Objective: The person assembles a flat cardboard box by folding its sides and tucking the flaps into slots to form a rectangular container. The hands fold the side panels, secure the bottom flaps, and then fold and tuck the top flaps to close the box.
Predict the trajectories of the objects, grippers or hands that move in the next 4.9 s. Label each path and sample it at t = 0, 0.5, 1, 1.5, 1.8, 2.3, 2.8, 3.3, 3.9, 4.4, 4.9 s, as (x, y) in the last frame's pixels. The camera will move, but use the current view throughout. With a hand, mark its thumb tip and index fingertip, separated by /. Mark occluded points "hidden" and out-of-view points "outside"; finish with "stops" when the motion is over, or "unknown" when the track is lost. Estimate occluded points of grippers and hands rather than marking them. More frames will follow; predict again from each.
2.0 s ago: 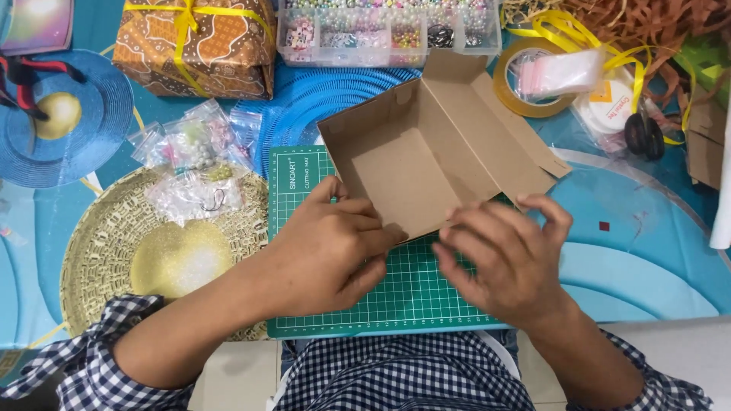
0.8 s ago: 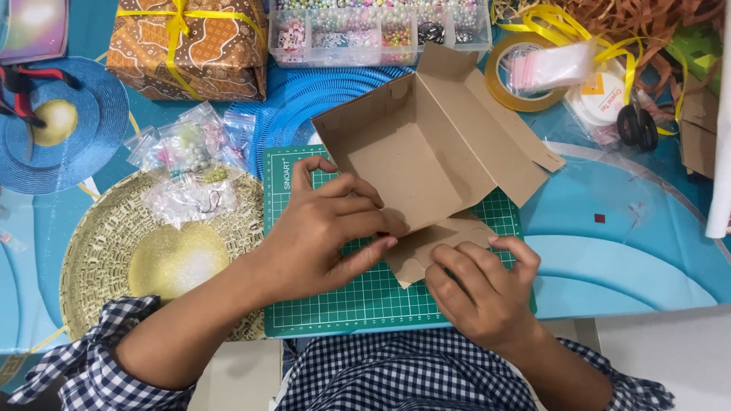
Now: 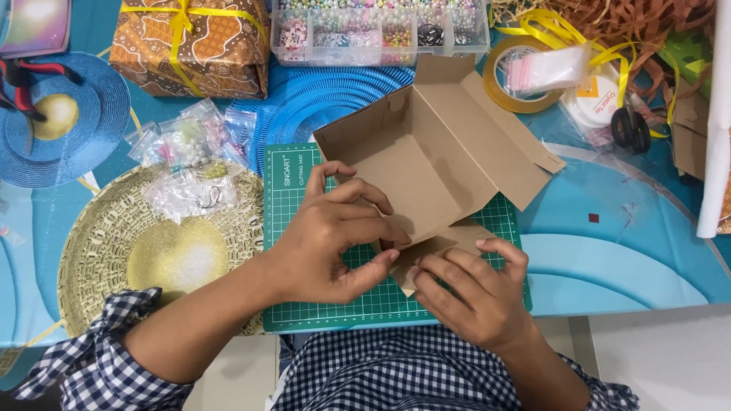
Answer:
left hand: (398, 253)/(403, 249) (406, 260)/(408, 256) (413, 278)/(412, 265) (409, 274)/(411, 268) (408, 277)/(412, 272) (402, 267)/(403, 265) (395, 264)/(396, 271) (406, 268)/(404, 269) (410, 269)/(411, 276) (405, 298)/(411, 273) (410, 301)/(404, 265)
right hand: (417, 278)/(419, 280) (425, 276)/(429, 278) (432, 271)/(429, 280) (429, 273)/(427, 279) (428, 278)/(425, 280) (424, 284)/(421, 282) (415, 284)/(422, 287) (424, 285)/(424, 287) (416, 287)/(422, 289) (423, 283)/(420, 277) (425, 270)/(422, 262)

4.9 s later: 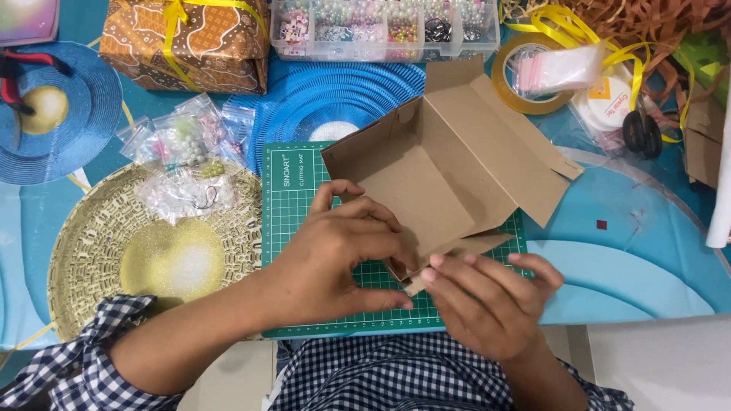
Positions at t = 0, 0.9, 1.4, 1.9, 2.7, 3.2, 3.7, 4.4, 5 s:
brown cardboard box: (440, 170) (440, 170) (430, 151) (407, 123) (388, 96) (418, 111) (418, 124) (378, 151) (379, 154)
left hand: (416, 312)/(409, 274) (416, 306)/(391, 269) (365, 233)/(386, 243) (397, 248)/(409, 185) (374, 185)/(376, 129) (428, 160)/(420, 164) (414, 171)/(410, 179) (400, 199)/(401, 212) (402, 200)/(394, 222)
right hand: (430, 279)/(427, 271) (427, 275)/(442, 264) (466, 238)/(506, 228) (456, 193)/(454, 172) (404, 151)/(398, 140) (408, 204)/(442, 185) (428, 194)/(427, 211) (417, 240)/(439, 260) (415, 252)/(427, 261)

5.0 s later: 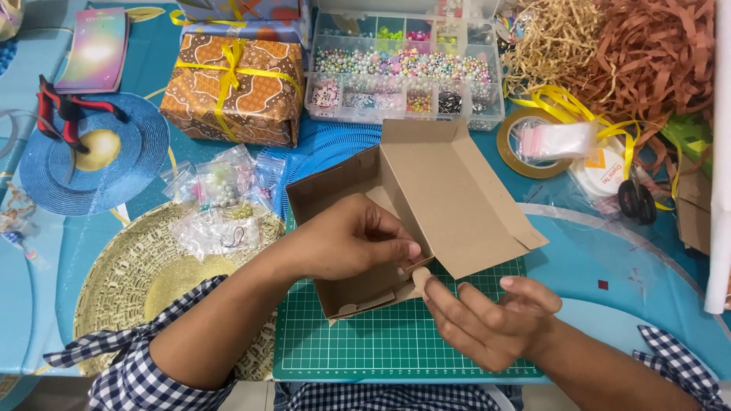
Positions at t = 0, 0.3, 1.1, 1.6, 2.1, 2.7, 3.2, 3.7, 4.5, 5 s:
brown cardboard box: (400, 208) (403, 207) (401, 210) (408, 235) (414, 230) (446, 238) (453, 266) (425, 241) (444, 214) (455, 235)
left hand: (419, 251)/(410, 271) (419, 269)/(427, 271) (380, 228)/(394, 216) (353, 150)/(356, 177) (384, 184)/(385, 129) (396, 189)/(415, 160) (394, 176)/(409, 177) (341, 154)/(358, 154) (386, 193)/(396, 191) (360, 175)/(411, 123)
right hand: (430, 301)/(441, 310) (432, 305)/(440, 309) (414, 268)/(426, 262) (540, 192)/(555, 191) (520, 190)/(496, 181) (512, 208)/(520, 196) (547, 201)/(542, 207) (484, 223)/(477, 203) (515, 191)/(515, 164) (536, 187)/(541, 183)

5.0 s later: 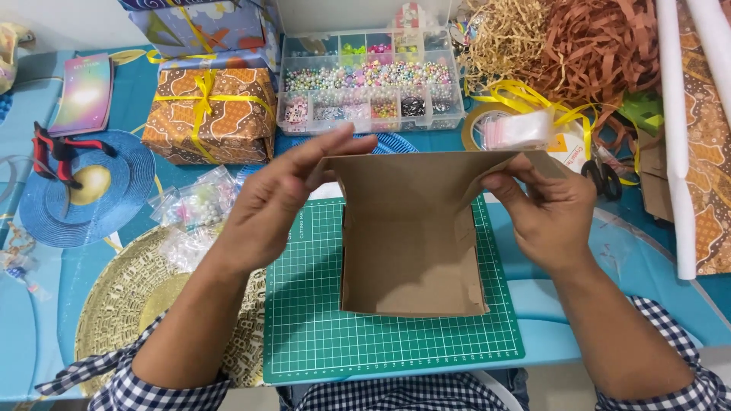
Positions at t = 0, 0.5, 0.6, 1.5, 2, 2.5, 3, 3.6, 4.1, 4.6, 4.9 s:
brown cardboard box: (411, 228) (406, 242) (406, 247) (405, 233) (402, 243) (406, 236) (403, 241) (398, 216) (394, 236) (426, 244) (441, 249)
left hand: (297, 180)/(348, 130) (339, 193)/(342, 176) (342, 194)/(350, 184) (338, 192)/(367, 174) (345, 222)/(377, 211) (385, 221)/(371, 189) (394, 298)/(371, 155) (326, 176)/(347, 139) (314, 190)/(359, 136) (381, 223)/(386, 184) (387, 227)/(380, 199)
right hand: (491, 178)/(495, 174) (561, 197)/(501, 156) (532, 222)/(496, 170) (482, 168)/(476, 168) (458, 233)/(466, 206) (443, 210)/(452, 189) (468, 193)/(479, 183) (476, 114)/(478, 115) (343, 161)/(349, 103) (403, 151)/(379, 179) (370, 177)/(374, 167)

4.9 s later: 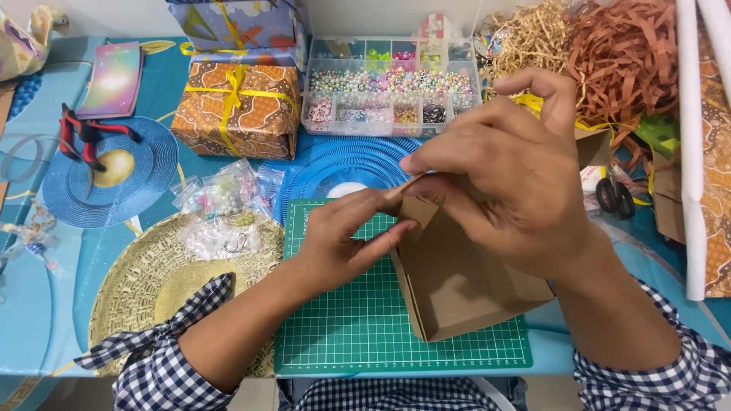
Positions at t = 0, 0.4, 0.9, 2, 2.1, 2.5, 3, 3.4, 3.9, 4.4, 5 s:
brown cardboard box: (468, 251) (465, 233) (475, 236) (477, 220) (478, 221) (476, 220) (477, 217) (476, 219) (475, 219) (476, 220) (426, 188)
left hand: (411, 228)/(407, 200) (405, 214)/(400, 186) (420, 240)/(423, 231) (426, 232)/(414, 212) (425, 235)/(413, 212) (425, 235)/(416, 216) (427, 233)/(408, 212) (424, 234)/(412, 213) (425, 230)/(409, 215) (424, 235)/(413, 215) (420, 248)/(425, 243)
right hand: (410, 176)/(415, 167) (440, 222)/(463, 208) (448, 223)/(458, 207) (446, 224)/(430, 204) (444, 226)/(430, 206) (444, 225)/(426, 208) (442, 225)/(432, 200) (442, 226)/(430, 205) (443, 223)/(432, 200) (442, 228)/(427, 207) (441, 231)/(436, 213)

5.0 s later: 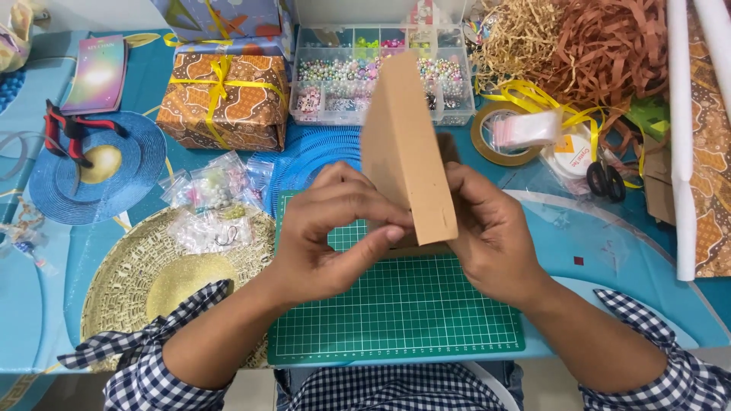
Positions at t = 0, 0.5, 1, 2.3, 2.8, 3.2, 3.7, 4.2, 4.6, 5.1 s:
brown cardboard box: (409, 171) (411, 175) (417, 179) (416, 181) (415, 182) (416, 182) (423, 163) (421, 154) (415, 147) (435, 160)
left hand: (403, 231)/(408, 226) (415, 240)/(387, 224) (403, 235)/(395, 217) (402, 215)/(389, 223) (402, 218)/(385, 229) (401, 220)/(388, 225) (410, 205)/(401, 200) (398, 192)/(383, 200) (431, 247)/(391, 205) (400, 223)/(426, 222)
right hand: (426, 215)/(421, 197) (426, 230)/(427, 220) (428, 214)/(423, 197) (418, 220)/(417, 210) (419, 222)/(416, 208) (420, 220)/(412, 203) (422, 200)/(428, 182) (424, 185)/(412, 181) (420, 196)/(406, 183) (403, 218)/(390, 214)

